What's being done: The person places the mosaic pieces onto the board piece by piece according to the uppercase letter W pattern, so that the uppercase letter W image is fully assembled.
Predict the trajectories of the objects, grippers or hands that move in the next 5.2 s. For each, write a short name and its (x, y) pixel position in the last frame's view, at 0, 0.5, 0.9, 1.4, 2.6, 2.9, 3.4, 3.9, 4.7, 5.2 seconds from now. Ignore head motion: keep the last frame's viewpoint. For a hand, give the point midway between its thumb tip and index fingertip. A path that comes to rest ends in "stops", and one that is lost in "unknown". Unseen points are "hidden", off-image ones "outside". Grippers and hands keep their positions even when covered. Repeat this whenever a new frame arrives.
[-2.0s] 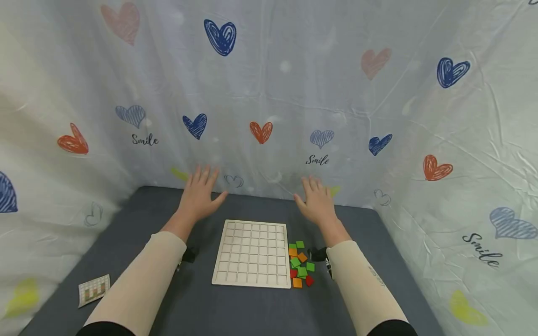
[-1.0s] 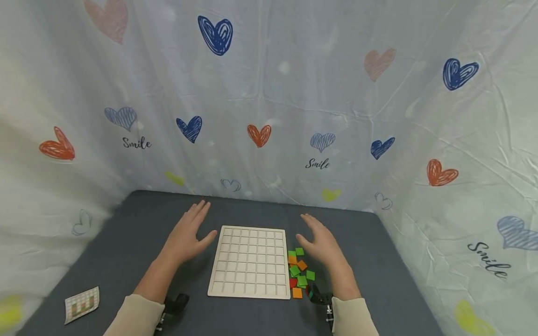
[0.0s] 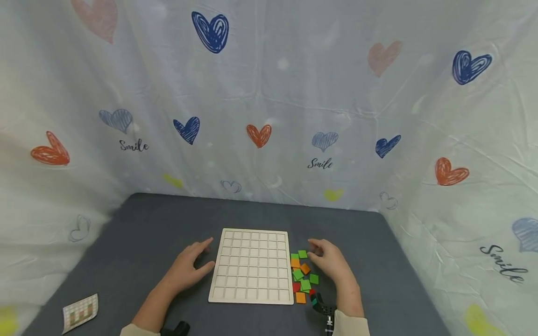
green square tile: (303, 254) (303, 254) (302, 254) (302, 248) (273, 253) stops
right hand: (307, 248) (303, 253) (302, 255) (302, 250) (273, 254) (273, 255) (273, 254) (272, 254) (290, 245) (299, 259)

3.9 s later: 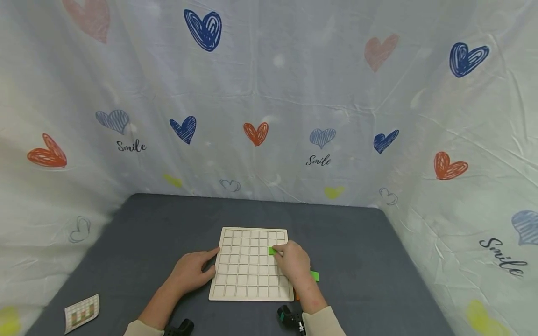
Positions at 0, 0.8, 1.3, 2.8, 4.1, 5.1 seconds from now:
orange square tile: (305, 266) (305, 266) (305, 266) (294, 256) (273, 262) (272, 259)
right hand: (272, 252) (290, 243) (298, 256) (294, 259) (274, 264) (271, 260)

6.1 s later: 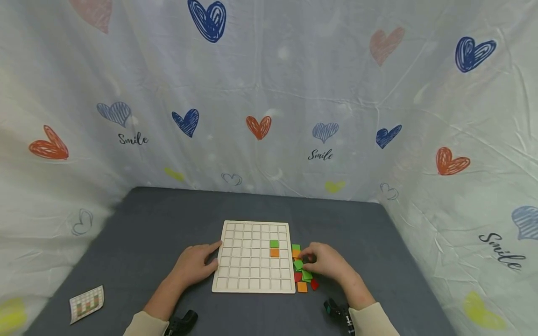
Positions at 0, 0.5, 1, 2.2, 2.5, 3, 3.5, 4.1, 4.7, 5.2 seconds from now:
green square tile: (298, 264) (298, 265) (299, 261) (276, 265) stops
red quarter-circle tile: (314, 285) (314, 285) (314, 285) (314, 285) (314, 285) (314, 285) (314, 285) (315, 283) (317, 273) (317, 278)
right hand: (298, 264) (297, 265) (300, 264) (278, 266) (275, 266) (274, 266) (294, 264) (312, 289) (317, 278) (326, 283)

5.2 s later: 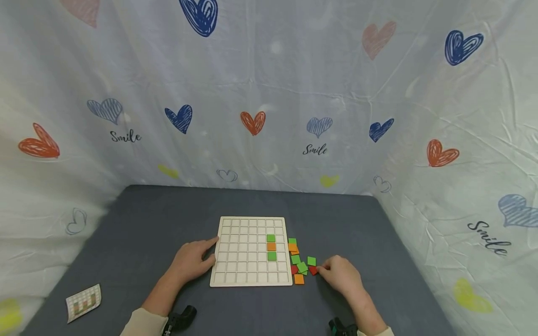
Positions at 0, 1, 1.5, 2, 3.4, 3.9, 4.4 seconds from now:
red quarter-circle tile: (314, 271) (313, 274) (312, 277) (304, 259) (271, 266) stops
right hand: (322, 275) (316, 282) (312, 281) (302, 263) (270, 268) (273, 264) (285, 258)

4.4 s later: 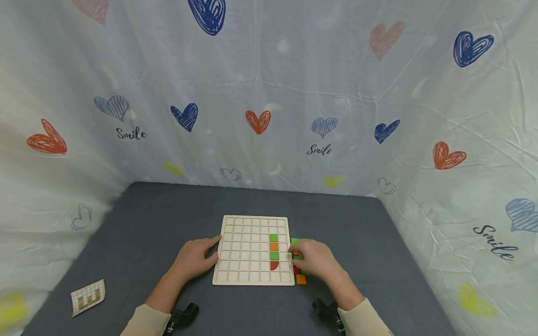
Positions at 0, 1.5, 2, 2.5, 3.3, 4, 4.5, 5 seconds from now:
green square tile: hidden (305, 264) (294, 252) (276, 249) (264, 265) stops
right hand: (288, 258) (303, 267) (293, 257) (274, 254) (264, 269) (262, 272) (268, 262) (285, 257)

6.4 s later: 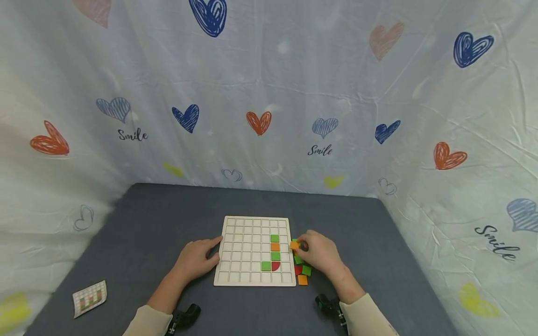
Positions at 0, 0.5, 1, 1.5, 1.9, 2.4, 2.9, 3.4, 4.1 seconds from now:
orange square tile: (294, 245) (281, 244) (275, 247) (257, 264) stops
right hand: (295, 250) (283, 248) (276, 251) (258, 266) (257, 270) (256, 268) (269, 260) (301, 257) (315, 264)

